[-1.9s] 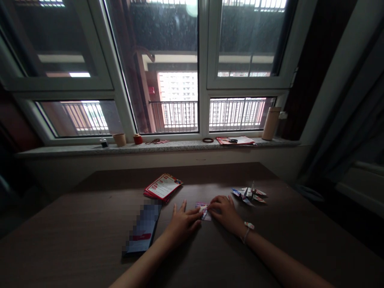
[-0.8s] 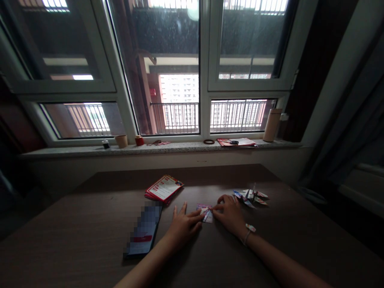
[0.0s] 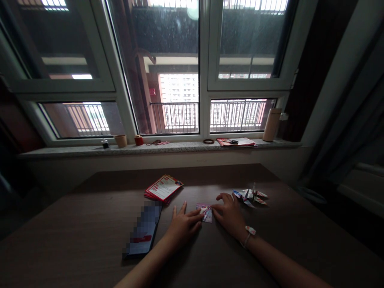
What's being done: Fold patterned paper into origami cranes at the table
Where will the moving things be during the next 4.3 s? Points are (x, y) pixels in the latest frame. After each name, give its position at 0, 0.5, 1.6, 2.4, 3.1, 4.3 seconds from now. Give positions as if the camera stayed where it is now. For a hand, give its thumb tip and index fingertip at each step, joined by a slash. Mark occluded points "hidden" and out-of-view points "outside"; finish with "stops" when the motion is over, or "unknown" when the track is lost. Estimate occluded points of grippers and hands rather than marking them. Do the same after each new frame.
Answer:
right hand: (214, 208)/(210, 209) (212, 209)/(211, 208) (215, 204)/(213, 205) (208, 212)/(209, 212) stops

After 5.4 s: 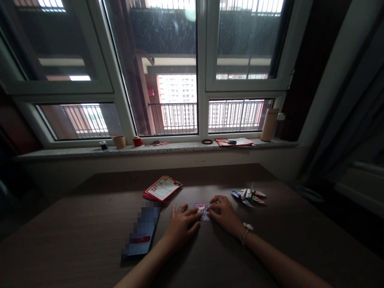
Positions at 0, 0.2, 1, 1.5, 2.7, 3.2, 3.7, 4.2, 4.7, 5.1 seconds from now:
right hand: (210, 210)/(207, 211) (208, 215)/(205, 216) (211, 204)/(210, 204) (212, 204)/(209, 203) (206, 214)/(205, 212) (206, 217)/(207, 217) (206, 216)/(204, 213) (206, 212)/(204, 212) (205, 220)/(205, 213) (206, 217)/(204, 212)

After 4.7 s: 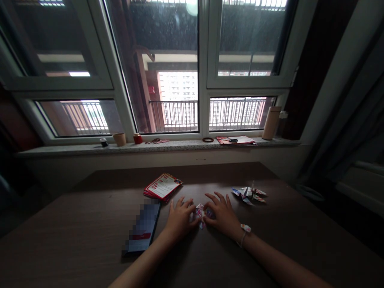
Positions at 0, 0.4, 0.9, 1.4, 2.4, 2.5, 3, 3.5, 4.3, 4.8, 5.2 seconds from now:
left hand: (198, 219)/(197, 211) (196, 220)/(196, 213) (195, 217)/(195, 214) (196, 216)/(196, 212) (200, 228)/(197, 211) (201, 228)/(197, 211) (199, 227)/(196, 212) (196, 220)/(198, 209) stops
right hand: (205, 218)/(205, 211) (206, 215)/(204, 210) (205, 223)/(205, 211) (206, 226)/(204, 212) (205, 216)/(205, 210) (205, 219)/(205, 211) (205, 221)/(204, 209) (206, 216)/(202, 207) stops

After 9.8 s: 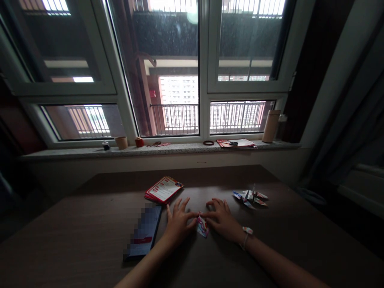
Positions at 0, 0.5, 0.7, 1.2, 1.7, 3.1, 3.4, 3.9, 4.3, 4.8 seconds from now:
folded patterned origami paper: (202, 225) (202, 227) (203, 226) (203, 224) (203, 223) (202, 216) (203, 212) (204, 209) (201, 214) (201, 219)
left hand: (195, 220)/(200, 215) (197, 223)/(200, 214) (196, 223)/(199, 212) (195, 222)/(198, 214) (196, 221)/(198, 218) (194, 221)/(193, 214) (192, 219)/(192, 204) (192, 216)/(194, 202) (193, 218)/(198, 212) (198, 223)/(199, 212)
right hand: (206, 219)/(200, 216) (203, 222)/(201, 214) (203, 222)/(201, 213) (204, 221)/(201, 212) (205, 220)/(206, 216) (207, 217)/(209, 216) (208, 212)/(211, 213) (212, 212)/(210, 211) (208, 219)/(204, 216) (207, 220)/(202, 219)

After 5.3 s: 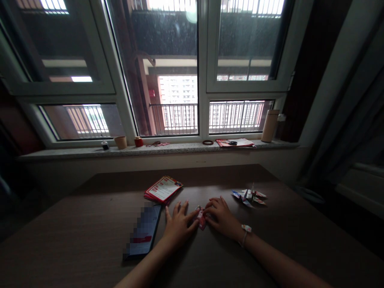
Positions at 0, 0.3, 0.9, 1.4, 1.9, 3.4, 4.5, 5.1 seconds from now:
right hand: (206, 219)/(202, 215) (211, 217)/(204, 214) (211, 214)/(204, 215) (206, 213)/(205, 212) (205, 212)/(205, 211) (204, 211)/(205, 211) stops

